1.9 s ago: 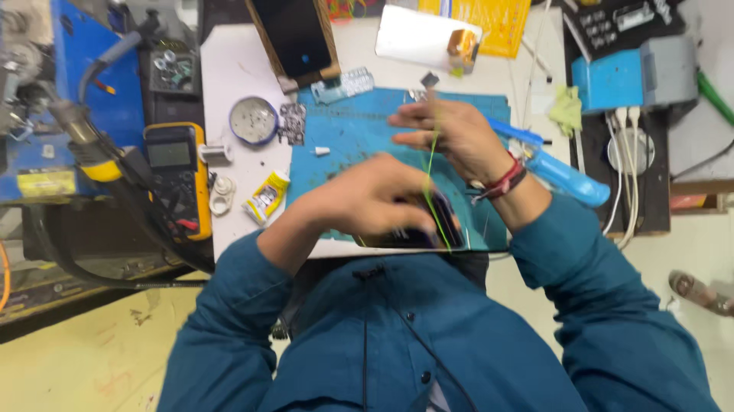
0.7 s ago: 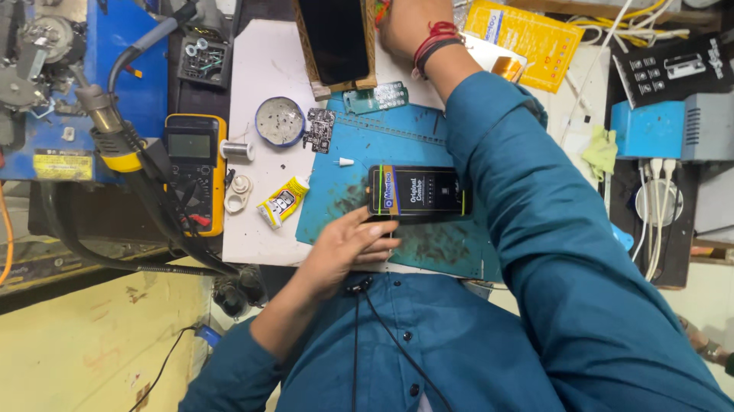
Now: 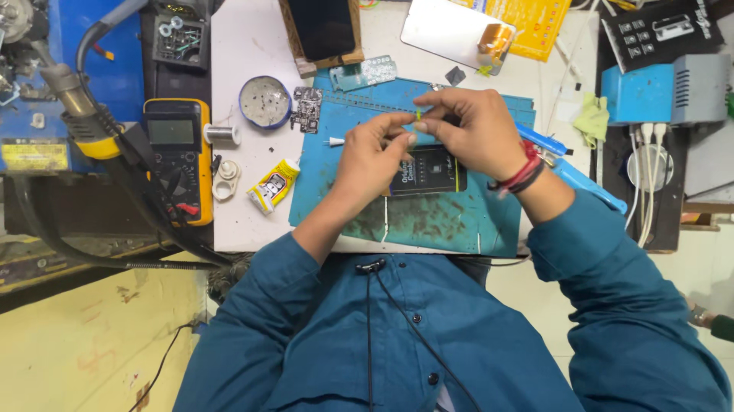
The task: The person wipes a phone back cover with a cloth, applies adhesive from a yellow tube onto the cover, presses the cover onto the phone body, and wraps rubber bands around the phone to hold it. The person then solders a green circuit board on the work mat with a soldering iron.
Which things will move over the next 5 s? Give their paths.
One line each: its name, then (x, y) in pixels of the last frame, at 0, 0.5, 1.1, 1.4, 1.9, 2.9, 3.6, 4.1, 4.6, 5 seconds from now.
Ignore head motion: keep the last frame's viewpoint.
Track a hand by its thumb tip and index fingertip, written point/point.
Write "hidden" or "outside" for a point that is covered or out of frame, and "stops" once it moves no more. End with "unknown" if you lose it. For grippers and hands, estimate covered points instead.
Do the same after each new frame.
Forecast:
black smartphone: (419, 171) (419, 171) (419, 171) (419, 171) (427, 179) (426, 188) (420, 173) (403, 165) (398, 149) (398, 149)
green rubber band: (456, 174) (456, 174) (456, 174) (456, 174) (458, 183) (463, 205) (460, 169) (425, 123) (355, 137) (355, 137)
green rubber band: (419, 117) (434, 143) (488, 214) (498, 179) (458, 183) (447, 170) (423, 171) (405, 154) (382, 145) (382, 145)
left hand: (415, 135)/(412, 115) (425, 149)/(423, 137) (457, 211)/(454, 208) (424, 205)/(417, 141) (410, 186)/(438, 155) (417, 200)/(445, 148) (408, 203)/(411, 138) (406, 173)/(389, 144) (419, 205)/(427, 196) (360, 152)/(358, 131)
right hand: (423, 123)/(420, 104) (444, 145)/(436, 119) (490, 215)/(491, 185) (461, 205)/(516, 139) (445, 190)/(448, 176) (448, 159)/(461, 110) (464, 127)/(468, 128) (442, 163)/(444, 158) (357, 27)/(365, 7) (372, 97)/(362, 72)

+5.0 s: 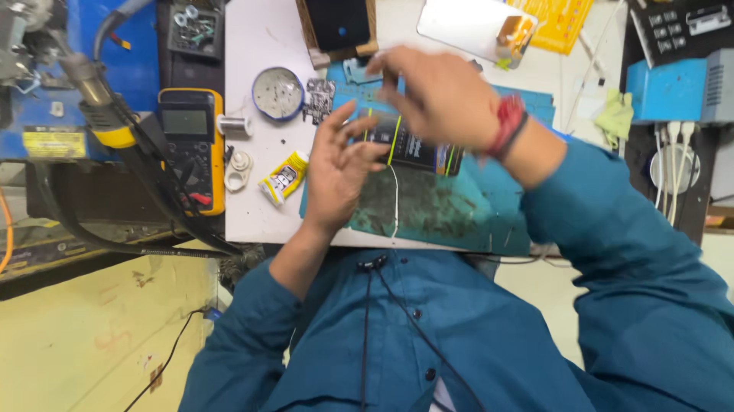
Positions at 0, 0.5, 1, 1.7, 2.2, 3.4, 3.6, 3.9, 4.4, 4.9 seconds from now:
black smartphone: (413, 145) (413, 145) (434, 154) (405, 96) (415, 134) (417, 190) (424, 195) (430, 196) (435, 167) (438, 167)
green rubber band: (369, 128) (369, 128) (380, 143) (393, 161) hidden hidden hidden hidden (401, 222) (404, 225)
green rubber band: (395, 140) (395, 140) hidden hidden (387, 153) hidden hidden hidden (411, 182) (411, 184)
green rubber band: hidden (510, 175) (462, 157) (482, 123) (411, 140) (422, 187) (426, 196) (433, 195) (439, 159) (438, 161)
left hand: (372, 146)/(370, 125) (453, 213)/(457, 199) (408, 171)/(435, 122) (415, 118)/(404, 81) (417, 185)/(414, 112) (389, 208)/(415, 165) (401, 222)/(422, 166) (413, 223)/(430, 163) (441, 197)/(426, 154) (443, 198)/(421, 154)
right hand: (385, 90)/(376, 64) (479, 191)/(486, 162) (439, 176)/(461, 130) (600, 174)/(626, 133) (480, 104)/(484, 55) (427, 149)/(428, 151) (452, 151)/(451, 155) (460, 167)/(450, 165) (451, 182)/(469, 173) (456, 179)/(468, 173)

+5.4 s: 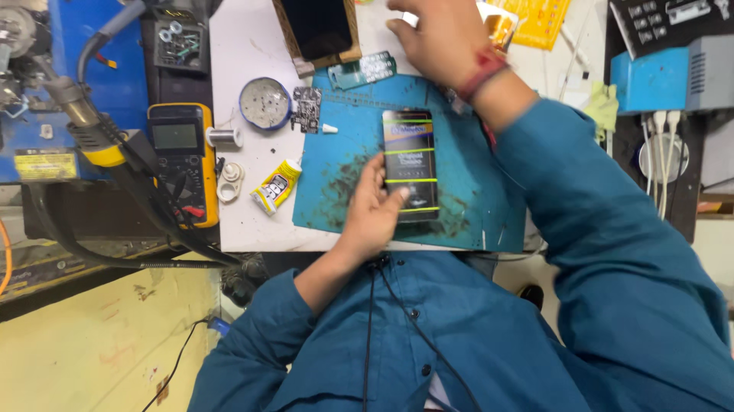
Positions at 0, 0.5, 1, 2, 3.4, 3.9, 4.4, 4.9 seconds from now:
black smartphone: (411, 166) (412, 167) (412, 167) (439, 179) (429, 177) (406, 146) (412, 151) (412, 151)
green rubber band: (417, 209) (423, 212) (426, 216) (431, 224) hidden (402, 102) (402, 115) (402, 115)
green rubber band: (411, 180) (418, 184) (423, 188) (434, 196) hidden (405, 132) (411, 142) (411, 142)
green rubber band: (409, 150) (412, 156) (412, 156) hidden (424, 168) (407, 160) (422, 170) (422, 170)
green rubber band: hidden hidden (499, 184) (463, 155) (437, 189) (393, 150) stops
red rubber band: hidden (384, 15) (384, 15) (384, 15) (384, 15) (405, 71) (424, 124) (443, 177)
left hand: (406, 188)/(391, 151) (374, 158)/(363, 123) (456, 198)/(462, 191) (431, 228)/(438, 114) (434, 216)/(407, 117) (398, 192)/(393, 170) (368, 142)/(357, 114) (431, 177)/(429, 159)

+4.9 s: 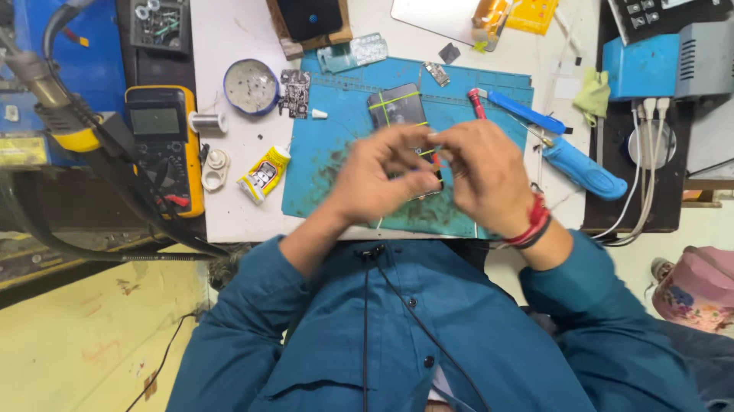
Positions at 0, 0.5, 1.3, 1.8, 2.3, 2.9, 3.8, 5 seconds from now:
black smartphone: (404, 132) (404, 132) (420, 156) (437, 162) (381, 79) (458, 175) (436, 147) hidden
red rubber band: (436, 164) (480, 209) (458, 146) (438, 145) (474, 136) (445, 186) (432, 147) hidden
left hand: (424, 164)/(421, 146) (436, 190)/(438, 180) (415, 214)/(412, 86) (428, 218)/(436, 103) (425, 105)/(328, 12) (425, 226)/(484, 109) (455, 205)/(381, 69) (450, 222)/(416, 125)
right hand: (457, 156)/(440, 142) (471, 215)/(467, 205) (426, 169)/(458, 79) (427, 150)/(416, 112) (575, 208)/(546, 196) (456, 170)/(469, 93) (467, 198)/(468, 184) (659, 237)/(668, 211)

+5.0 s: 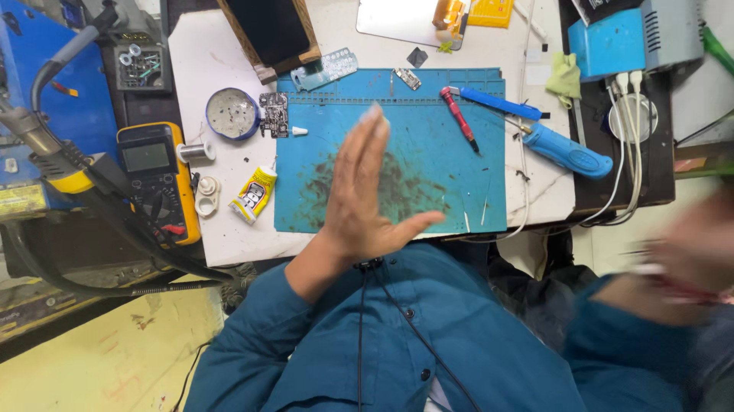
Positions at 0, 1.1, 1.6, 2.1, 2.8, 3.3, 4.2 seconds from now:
green circuit board: (323, 70) (323, 73) (364, 109) (374, 134) (374, 134) (375, 134) (379, 152)
grey-handled soldering iron: (76, 45) (76, 45) (78, 60) (81, 73) (432, 161) (508, 147) (444, 183)
left hand: (438, 219)/(388, 130) (350, 175)/(337, 156) (261, 183)/(232, 163) (61, 34)/(70, 24) (448, 258)/(421, 187) (366, 167)/(354, 136) (381, 173)/(372, 139)
right hand: (653, 210)/(658, 183) (343, 95)/(331, 50) (365, 97)/(359, 92) (422, 164)/(417, 153) (418, 142)/(424, 125) (511, 124)/(504, 114) (424, 173)/(433, 171)

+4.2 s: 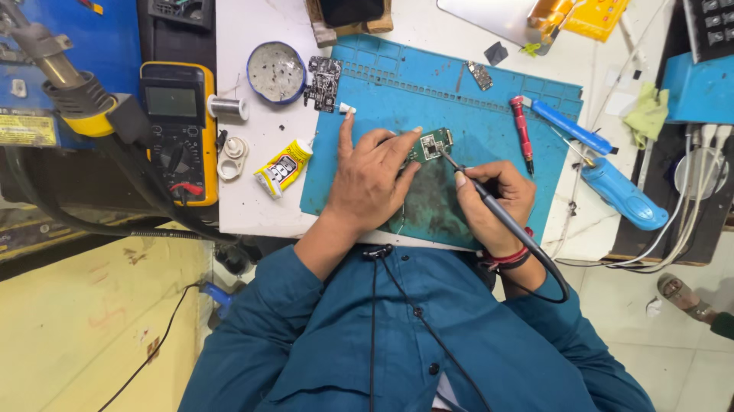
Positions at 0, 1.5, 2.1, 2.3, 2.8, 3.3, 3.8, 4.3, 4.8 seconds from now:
left hand: (416, 166)/(418, 129) (416, 169)/(417, 135) (416, 169)/(417, 135) (416, 170)/(417, 136) (416, 167)/(417, 135) (414, 166)/(417, 134) (407, 172)/(405, 156) (431, 182)/(411, 137) (421, 180)/(411, 146)
right hand: (461, 176)/(470, 176) (459, 180)/(466, 179) (458, 179)/(465, 177) (458, 179)/(464, 177) (458, 178)/(464, 176) (463, 175)/(475, 171) (449, 168)/(460, 144) (458, 173)/(472, 157) (452, 178)/(459, 175)

